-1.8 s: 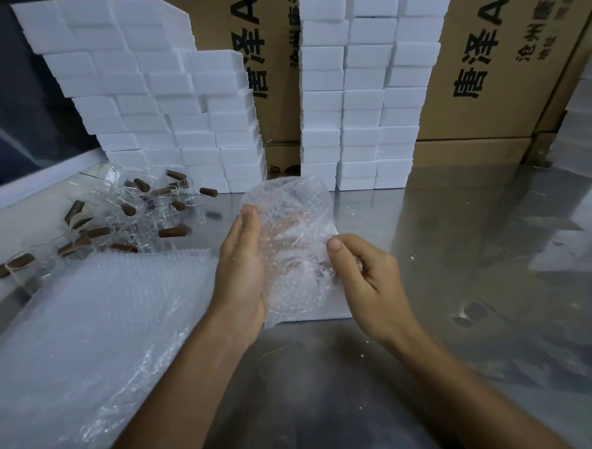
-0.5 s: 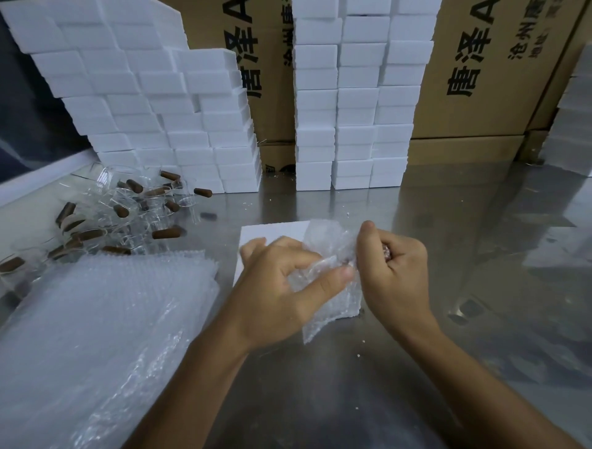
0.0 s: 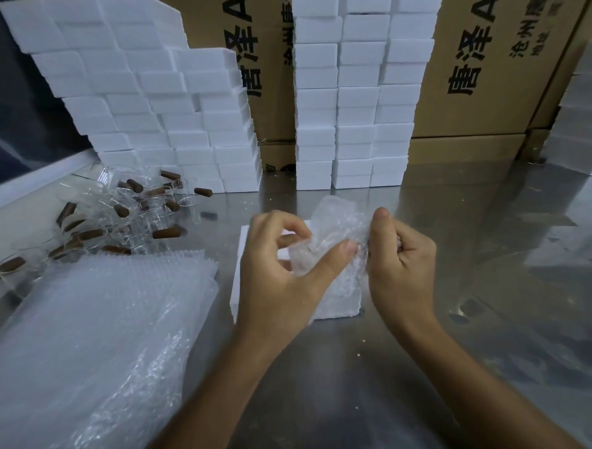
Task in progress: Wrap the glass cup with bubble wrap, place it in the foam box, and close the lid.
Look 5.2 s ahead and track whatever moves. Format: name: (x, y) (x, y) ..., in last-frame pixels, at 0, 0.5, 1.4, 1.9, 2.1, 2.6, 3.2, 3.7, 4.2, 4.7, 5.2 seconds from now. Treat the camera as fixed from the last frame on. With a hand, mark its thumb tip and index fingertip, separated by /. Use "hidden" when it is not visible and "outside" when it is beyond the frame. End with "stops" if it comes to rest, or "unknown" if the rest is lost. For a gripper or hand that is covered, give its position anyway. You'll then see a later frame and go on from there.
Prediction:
glass cup with wooden handle: (319, 257) (311, 265) (297, 276) (289, 270) (289, 273) (287, 288) (294, 294) (295, 255) (321, 240) (299, 241) (306, 235)
bubble wrap sheet: (328, 248) (313, 257) (300, 268) (287, 262) (287, 265) (289, 299) (296, 297) (293, 252) (318, 239) (297, 239) (304, 232)
left hand: (352, 246)/(320, 240) (347, 273)/(339, 253) (330, 296)/(303, 248) (333, 277)/(292, 242) (331, 289)/(294, 246) (319, 285)/(298, 263) (319, 263)/(300, 268) (253, 213)/(302, 236) (305, 239)/(301, 224) (290, 240)/(297, 239) (294, 242)/(288, 211)
right hand: (381, 211)/(387, 259) (325, 238)/(321, 236) (288, 283)/(326, 306) (300, 262)/(291, 267) (300, 264)/(314, 300) (279, 279)/(295, 308) (275, 307)/(275, 288) (311, 247)/(324, 225) (350, 219)/(330, 224) (335, 222)/(318, 239) (355, 215)/(332, 227)

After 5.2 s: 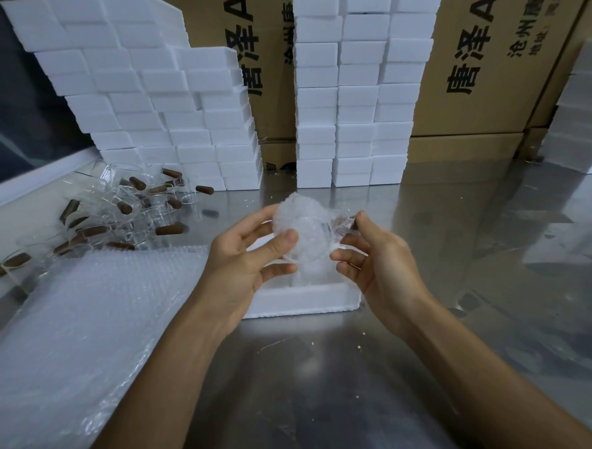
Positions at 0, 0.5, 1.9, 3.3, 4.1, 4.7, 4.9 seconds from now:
glass cup with wooden handle: (307, 230) (302, 223) (276, 259) (286, 260) stops
bubble wrap sheet: (305, 227) (300, 222) (276, 258) (284, 259) (285, 260) (289, 262) (289, 262)
white foam box lid: (268, 237) (268, 237) (268, 237) (268, 237) (268, 237) (268, 237) (290, 229)
left hand: (297, 236)/(290, 206) (296, 247)/(279, 191) (294, 271)/(263, 228) (285, 275)/(271, 238) (287, 268)/(270, 239) (275, 252)/(256, 223) (269, 248)/(248, 222)
right hand: (355, 211)/(333, 223) (350, 219)/(337, 205) (318, 263)/(310, 241) (327, 261)/(325, 254) (328, 260)/(327, 250) (339, 233)/(342, 225) (335, 235)/(336, 223)

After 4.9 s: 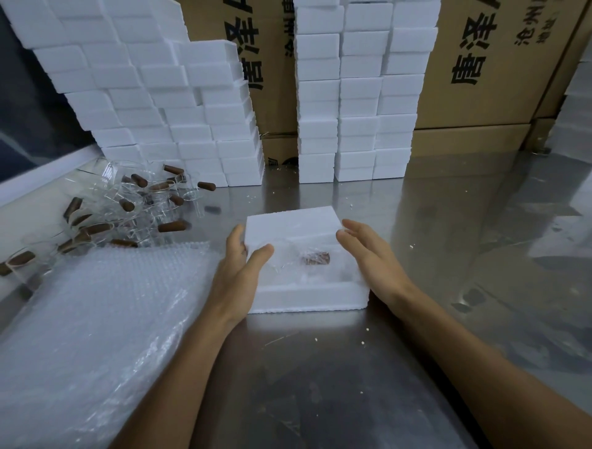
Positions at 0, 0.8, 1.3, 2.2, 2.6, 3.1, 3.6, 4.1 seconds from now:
white foam box base: (307, 282) (307, 282) (307, 282) (307, 282) (301, 301) (291, 278) (293, 267) (275, 212)
white foam box lid: (292, 225) (304, 248) (304, 253) (301, 252) (300, 254) (294, 239) (290, 225) (276, 184)
left hand: (272, 244)/(250, 218) (253, 250)/(248, 254) (250, 243)/(253, 237) (244, 248)/(246, 244) (242, 245)/(238, 239) (263, 238)/(232, 224) (269, 232)/(268, 217) (274, 244)/(277, 268)
right hand: (338, 231)/(339, 218) (359, 241)/(353, 240) (343, 237)/(350, 243) (336, 237)/(332, 220) (329, 290)/(331, 231) (313, 284)/(331, 224) (302, 275)/(309, 225) (284, 213)/(286, 182)

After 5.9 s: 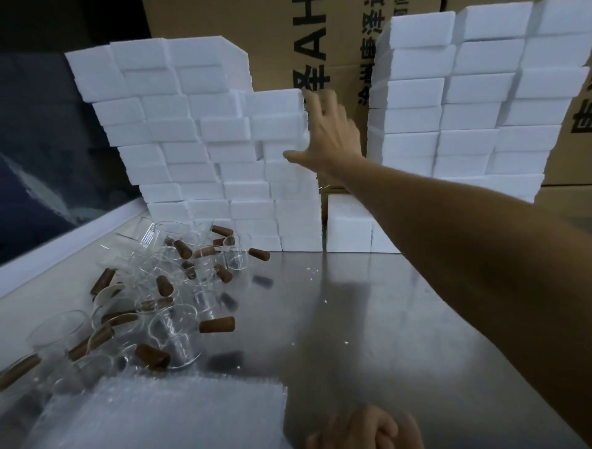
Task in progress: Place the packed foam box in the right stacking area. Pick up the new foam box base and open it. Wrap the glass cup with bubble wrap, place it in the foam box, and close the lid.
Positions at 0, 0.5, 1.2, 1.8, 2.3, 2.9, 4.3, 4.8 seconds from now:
white foam box base: (278, 127) (296, 137) (332, 157) (416, 409) outside outside stops
white foam box lid: (275, 102) (293, 104) (333, 110) (449, 380) (466, 422) (494, 415) (488, 439) (488, 439)

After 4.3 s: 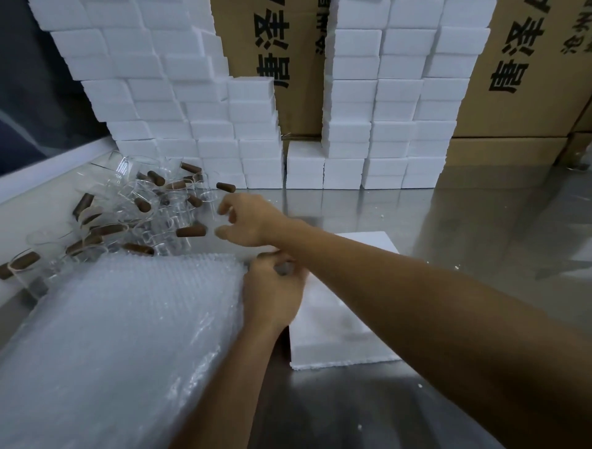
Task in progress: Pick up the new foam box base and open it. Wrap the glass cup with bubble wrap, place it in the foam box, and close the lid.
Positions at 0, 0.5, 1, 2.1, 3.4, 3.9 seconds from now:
glass cup with wooden handle: (161, 232) (165, 236) (231, 215) (381, 272) (405, 252) (424, 234)
bubble wrap sheet: (125, 338) (125, 338) (125, 338) (125, 338) (109, 349) (218, 273)
right hand: (215, 229)/(220, 212) (187, 238)/(197, 234) (258, 211)/(259, 211) (382, 299)/(392, 223) (391, 280)/(415, 225) (402, 268)/(434, 224)

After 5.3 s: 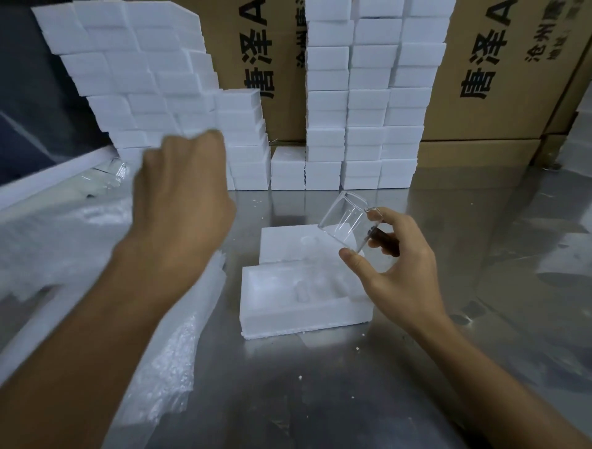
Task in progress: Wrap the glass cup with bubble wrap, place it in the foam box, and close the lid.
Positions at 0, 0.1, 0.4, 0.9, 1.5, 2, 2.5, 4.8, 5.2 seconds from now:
glass cup with wooden handle: (350, 222) (350, 221) (349, 221) (349, 222) (357, 221) (372, 214) (359, 206) (345, 242) (297, 228)
bubble wrap sheet: (88, 241) (113, 260) (142, 280) (175, 294) (188, 270) (242, 234) (326, 256) (399, 273) (343, 242)
left hand: (198, 179)/(204, 159) (217, 217)/(215, 209) (230, 243)/(213, 250) (249, 223)/(207, 229) (201, 224)/(200, 206) (251, 204)/(250, 199) (307, 241)/(345, 181) (372, 224)/(356, 221) (312, 203)/(307, 211)
right hand: (342, 253)/(367, 215) (342, 252)/(366, 214) (342, 252)/(366, 215) (341, 253)/(366, 215) (340, 251)/(371, 234) (378, 210)/(380, 228) (385, 206)/(375, 221) unknown

